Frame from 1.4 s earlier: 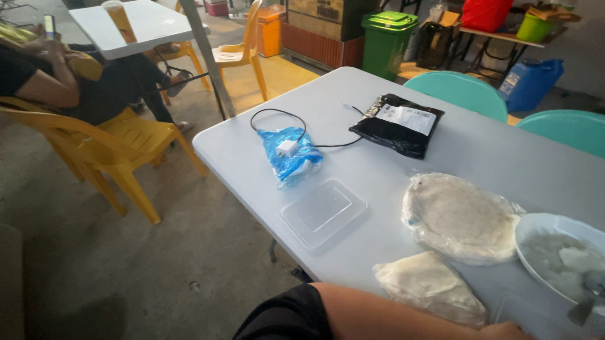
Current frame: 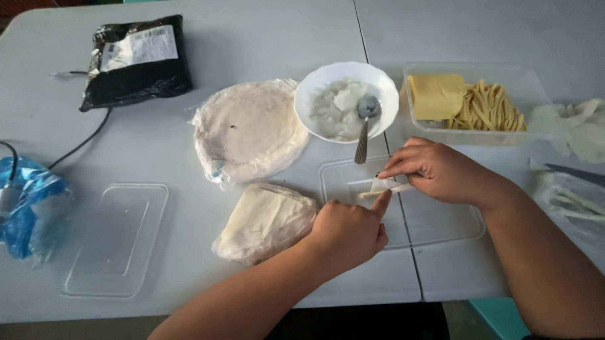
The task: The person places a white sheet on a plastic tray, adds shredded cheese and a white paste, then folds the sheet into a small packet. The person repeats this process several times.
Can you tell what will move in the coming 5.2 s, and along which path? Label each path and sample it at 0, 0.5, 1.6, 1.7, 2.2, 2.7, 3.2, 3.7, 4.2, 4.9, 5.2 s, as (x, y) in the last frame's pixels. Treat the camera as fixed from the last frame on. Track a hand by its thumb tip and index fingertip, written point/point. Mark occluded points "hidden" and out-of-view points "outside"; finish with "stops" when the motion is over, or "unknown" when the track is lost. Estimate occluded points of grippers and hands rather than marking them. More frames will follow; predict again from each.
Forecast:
left hand: (380, 230)/(383, 192) (379, 226)/(382, 188) (373, 229)/(376, 196) (375, 234)/(375, 202) (375, 227)/(374, 191) stops
right hand: (411, 180)/(380, 178) (415, 182)/(376, 182) (421, 180)/(380, 183) (426, 179)/(383, 182) (414, 179)/(380, 176) (423, 192)/(380, 191) (414, 187)/(383, 189) (411, 193)/(371, 187) (414, 187)/(375, 171) (415, 192)/(374, 184) (413, 188)/(370, 170)

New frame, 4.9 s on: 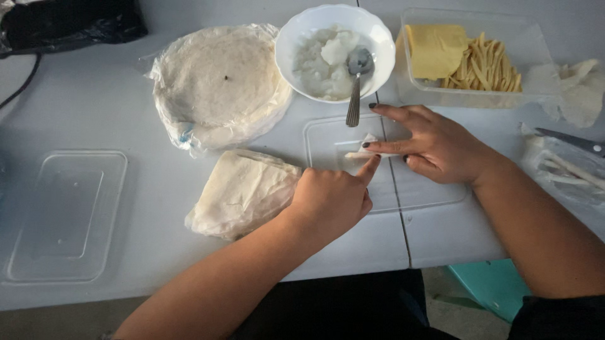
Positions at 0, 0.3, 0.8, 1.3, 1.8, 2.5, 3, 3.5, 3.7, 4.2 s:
thin rolled white wrapper: (377, 153) (376, 152) (382, 155) (379, 152) (383, 151) (378, 150) (375, 147) (373, 143) (377, 140) (373, 136)
left hand: (364, 198)/(371, 155) (364, 198)/(371, 155) (363, 197)/(373, 156) (365, 199)/(371, 154) (363, 194)/(371, 155) (367, 191)/(377, 146) (368, 187)/(368, 141) (368, 188)/(364, 136) (368, 190)/(364, 133) (375, 183)/(360, 120)
right hand: (412, 158)/(371, 147) (410, 154)/(368, 132) (425, 124)/(392, 87) (401, 121)/(372, 78) (425, 129)/(394, 110) (409, 157)/(381, 142) (413, 154)/(381, 131) (411, 149)/(381, 112) stops

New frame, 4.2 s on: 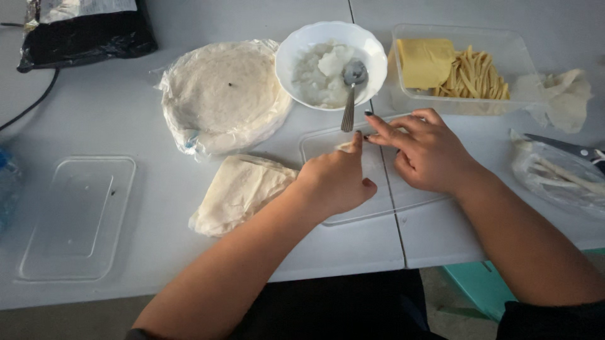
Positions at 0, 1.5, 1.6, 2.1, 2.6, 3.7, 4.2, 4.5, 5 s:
white wrapper sheet: hidden hidden hidden hidden (236, 189) (272, 172) (366, 178) (401, 171) (404, 182)
left hand: (369, 184)/(354, 126) (400, 271)/(439, 256) (398, 270)/(432, 255) (298, 161)/(301, 144) (27, 48)/(33, 14) (267, 154)/(273, 162) (362, 162)/(360, 167) (392, 174)/(384, 158) (388, 180)/(388, 166)
right hand: (399, 151)/(369, 116) (592, 178)/(589, 143) (584, 186)/(576, 156) (312, 186)/(303, 161) (250, 182)/(246, 179) (304, 157)/(294, 142) (387, 161)/(371, 138) (407, 152)/(389, 142) (417, 170)/(392, 140)

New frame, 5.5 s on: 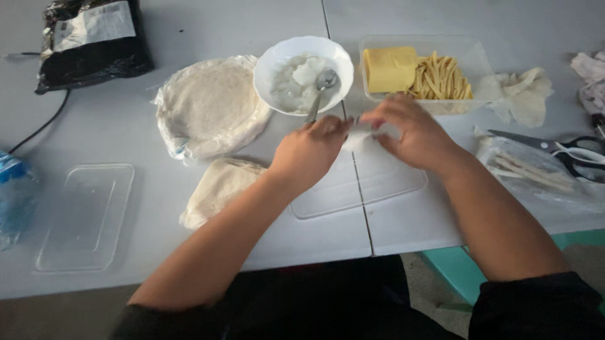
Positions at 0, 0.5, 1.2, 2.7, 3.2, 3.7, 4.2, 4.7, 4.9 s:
white wrapper sheet: (360, 140) (359, 177) (359, 169) (361, 165) (362, 165) (356, 168) (347, 165) (349, 167) (342, 165)
yellow cheese strip: hidden hidden hidden (446, 87) (463, 74) (378, 152) (351, 175) (353, 184) hidden
left hand: (340, 144)/(342, 137) (334, 189)/(341, 188) (328, 192)/(336, 185) (345, 204)/(350, 167) (344, 200)/(350, 166) (339, 179)/(342, 146) (340, 183)/(338, 176) (343, 191)/(341, 184) (339, 196)/(338, 186)
right hand: (373, 141)/(361, 125) (396, 178)/(381, 174) (356, 147)/(354, 141) (445, 83)/(447, 70) (465, 72)/(464, 49) (390, 159)/(381, 139) (362, 181)/(352, 172) (363, 189)/(364, 184) (359, 182)/(367, 182)

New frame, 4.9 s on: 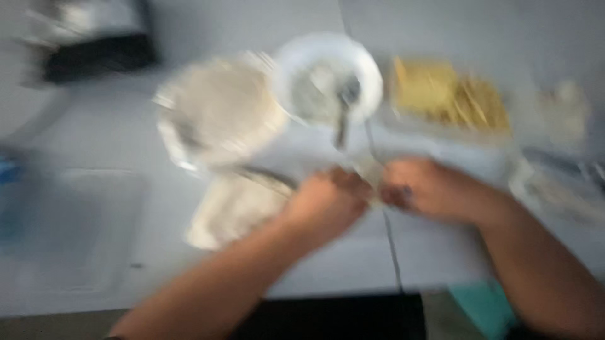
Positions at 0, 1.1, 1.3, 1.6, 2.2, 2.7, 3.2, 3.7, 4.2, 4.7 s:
white wrapper sheet: (370, 176) (373, 159) (375, 159) (374, 155) (375, 166) (367, 159) (373, 163) (372, 168) (372, 171) (372, 173)
left hand: (364, 210)/(363, 198) (372, 200)/(368, 183) (374, 207)/(373, 186) (365, 191)/(367, 181) (372, 190)/(372, 185) (360, 185)/(360, 180) (367, 184)/(372, 165) (362, 191)/(366, 178) (361, 201)/(368, 179) (344, 208)/(376, 195)
right hand: (387, 196)/(396, 197) (389, 180)/(386, 173) (391, 180)/(386, 173) (391, 175)/(386, 169) (386, 198)/(381, 187) (392, 196)/(387, 182) (403, 187)/(399, 178) (389, 189)/(379, 183) (395, 195)/(385, 187) (394, 194)/(382, 182)

